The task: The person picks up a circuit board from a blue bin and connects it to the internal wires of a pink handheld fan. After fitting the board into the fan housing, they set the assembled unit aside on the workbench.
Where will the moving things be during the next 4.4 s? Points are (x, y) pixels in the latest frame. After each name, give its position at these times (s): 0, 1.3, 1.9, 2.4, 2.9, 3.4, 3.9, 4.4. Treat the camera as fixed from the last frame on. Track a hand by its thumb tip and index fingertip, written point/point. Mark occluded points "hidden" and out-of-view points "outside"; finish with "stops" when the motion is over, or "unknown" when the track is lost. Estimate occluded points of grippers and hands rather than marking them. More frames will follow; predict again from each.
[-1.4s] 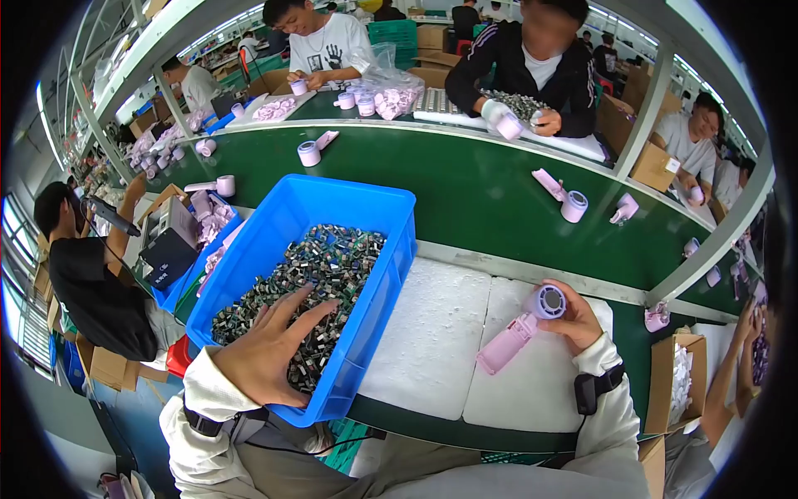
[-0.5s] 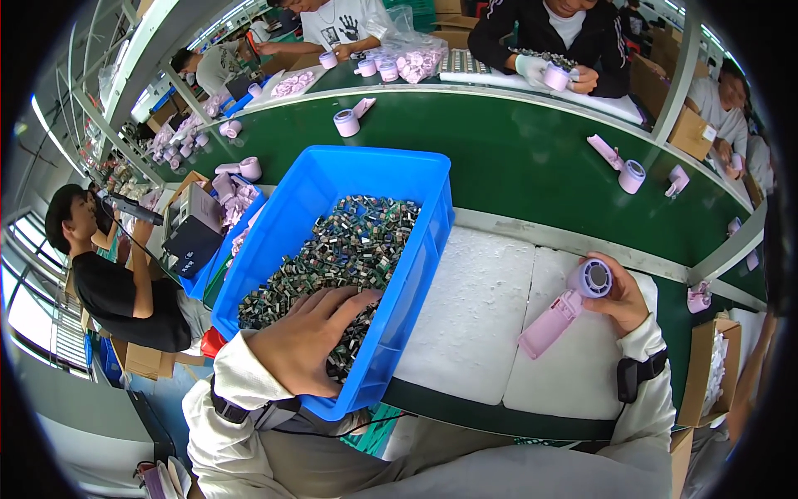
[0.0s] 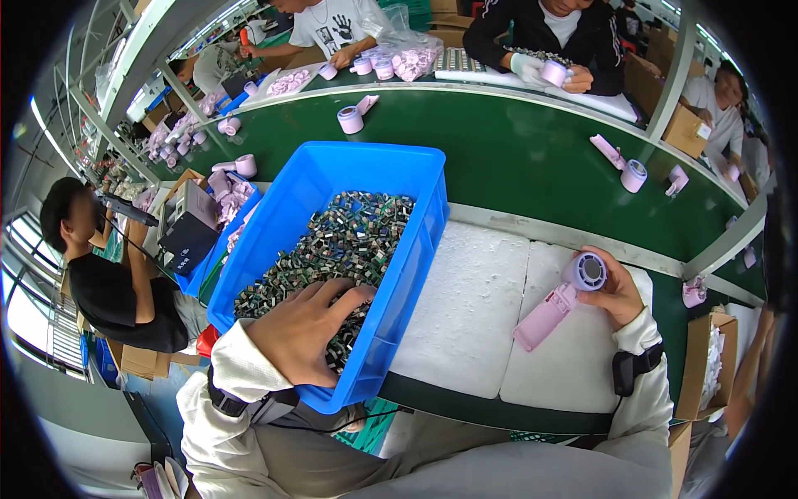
left hand: (336, 374)/(370, 295) (340, 368)/(377, 301) (338, 371)/(375, 306) (343, 365)/(377, 296) (343, 364)/(381, 299) (343, 367)/(382, 300) (349, 354)/(380, 292) (350, 346)/(373, 293)

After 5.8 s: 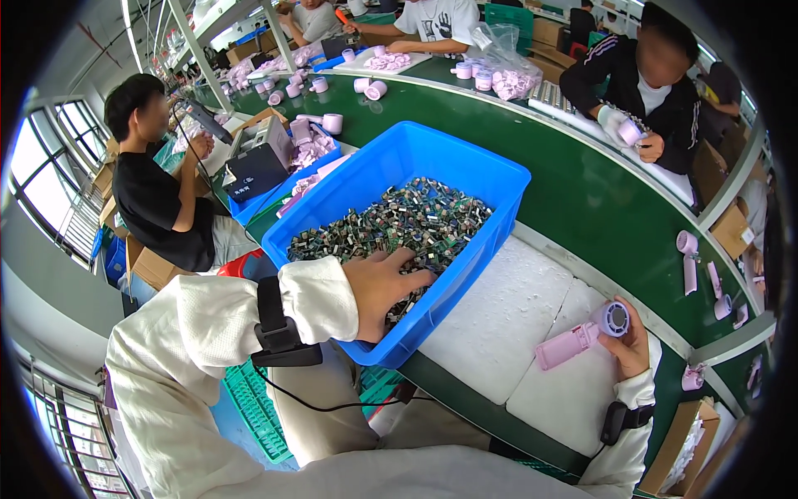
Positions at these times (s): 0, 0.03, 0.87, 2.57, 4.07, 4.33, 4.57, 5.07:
left hand: (380, 327)/(430, 283) (377, 327)/(430, 283) (373, 327)/(440, 278) (377, 322)/(416, 255) stops

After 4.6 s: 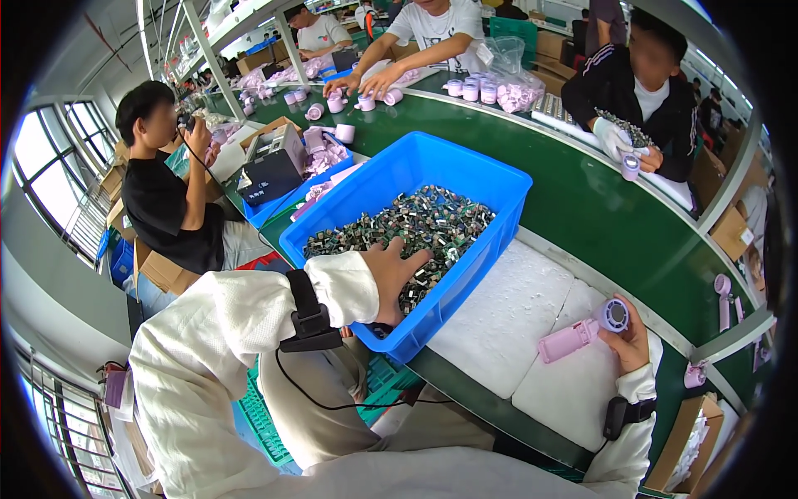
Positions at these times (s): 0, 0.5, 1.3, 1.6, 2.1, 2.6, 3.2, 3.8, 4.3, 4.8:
pink handheld fan: (590, 329) hidden hidden (590, 330) (589, 333) (589, 333) (588, 331) (587, 332) (579, 350) (580, 349)
handful of small green circuit boards: hidden hidden hidden hidden (409, 280) (408, 278) (405, 249) (545, 275) (544, 316) (536, 318)
left hand: (397, 316)/(427, 254) (395, 316)/(425, 252) (399, 314)/(427, 255) (399, 313)/(427, 255) (403, 318)/(423, 256) (401, 317)/(424, 254) (399, 281)/(421, 220) (518, 304)/(560, 248) (520, 335)/(552, 301) (503, 329)/(541, 300)

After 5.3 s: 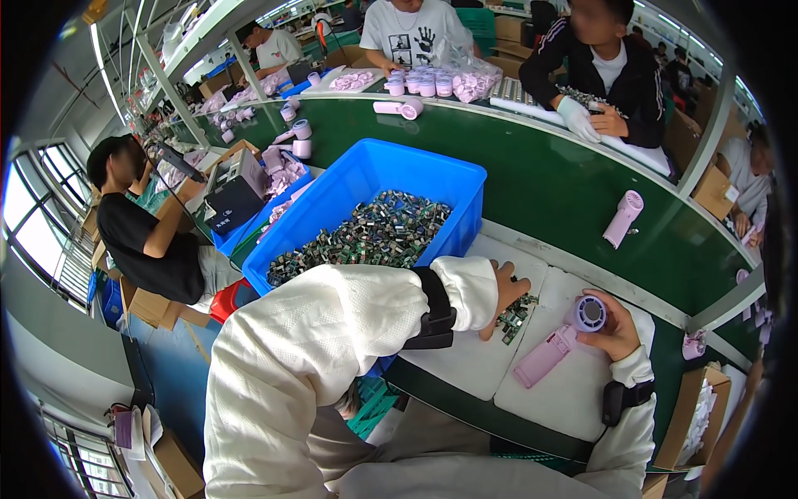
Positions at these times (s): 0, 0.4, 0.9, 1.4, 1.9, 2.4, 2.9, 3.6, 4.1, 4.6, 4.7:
handful of small green circuit boards: (512, 313) (508, 314) (492, 303) stops
small green circuit board: hidden hidden hidden hidden hidden hidden hidden (535, 365) (542, 336) stops
left hand: (478, 337)/(520, 290) (465, 350)/(524, 297) (492, 362)/(506, 350) (494, 361)/(499, 350) (509, 358)/(514, 346) (495, 342)/(500, 333) (515, 365)/(533, 347) (529, 378)/(548, 363) (535, 353)/(541, 321) stops

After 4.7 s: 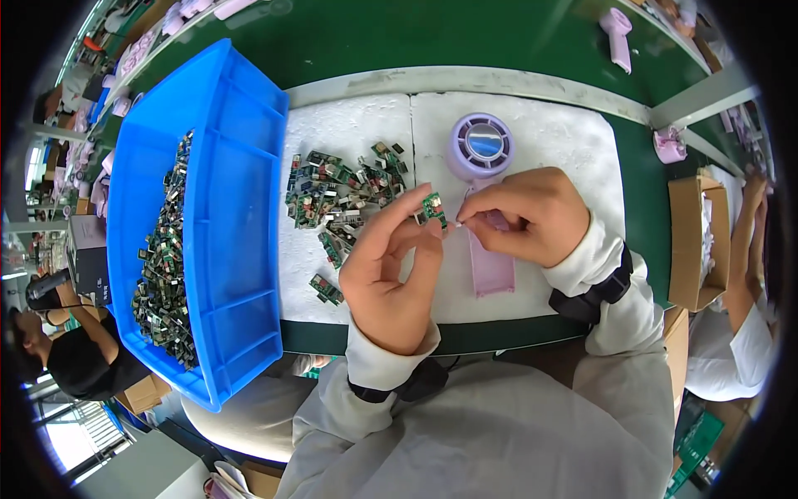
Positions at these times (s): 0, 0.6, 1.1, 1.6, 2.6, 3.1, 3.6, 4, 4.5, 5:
pink handheld fan: (486, 202) (479, 203) (473, 206) (471, 206) (476, 210) (478, 205) (487, 220) (482, 218) (478, 227) (474, 228)
small green circuit board: (433, 208) (479, 283) (438, 252) hidden hidden hidden hidden hidden hidden (426, 236)
left hand: (440, 236)/(424, 187) (471, 294)/(486, 266) (440, 272)/(433, 230) (448, 233)/(436, 231) (471, 235)/(447, 227) (471, 231)/(451, 226) (460, 242)/(449, 238) (458, 252)/(450, 230) (451, 277)/(457, 235) (427, 251)/(422, 216)
right hand: (486, 222)/(467, 212) (473, 227)/(465, 217) (470, 225)/(454, 213) (464, 214)/(449, 201) (478, 217)/(461, 205) (483, 213)/(470, 200) (485, 233)/(480, 222) (486, 229)/(477, 220) (483, 238)/(474, 228) (467, 238)/(455, 224)

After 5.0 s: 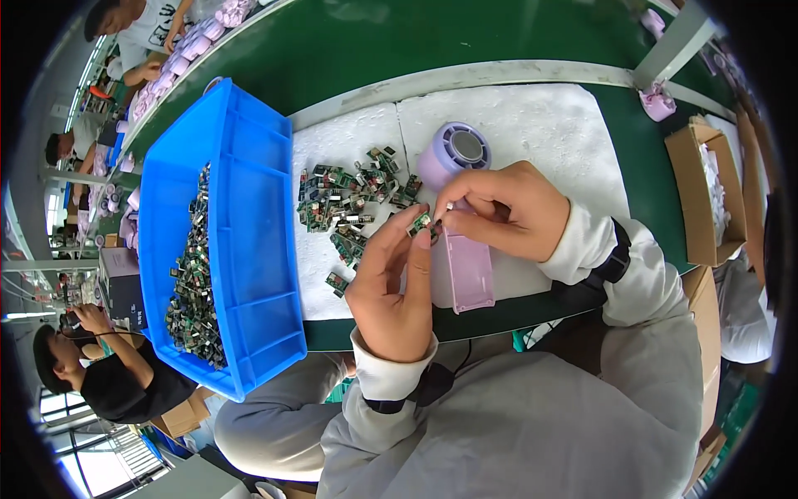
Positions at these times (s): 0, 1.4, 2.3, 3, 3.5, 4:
pink handheld fan: (463, 212) (459, 235) stops
small green circuit board: (420, 226) (435, 257) (424, 251) (431, 246) (437, 249) (439, 253)
left hand: (422, 240)/(414, 209) (430, 275)/(427, 243) (427, 272)/(416, 238) (428, 265)/(418, 233) (432, 264)/(425, 237) (436, 269)/(431, 242)
right hand: (458, 222)/(444, 211) (452, 253)/(444, 238) (456, 260)/(438, 252) (461, 248)/(448, 240) (464, 240)/(461, 233) (472, 245)/(466, 238)

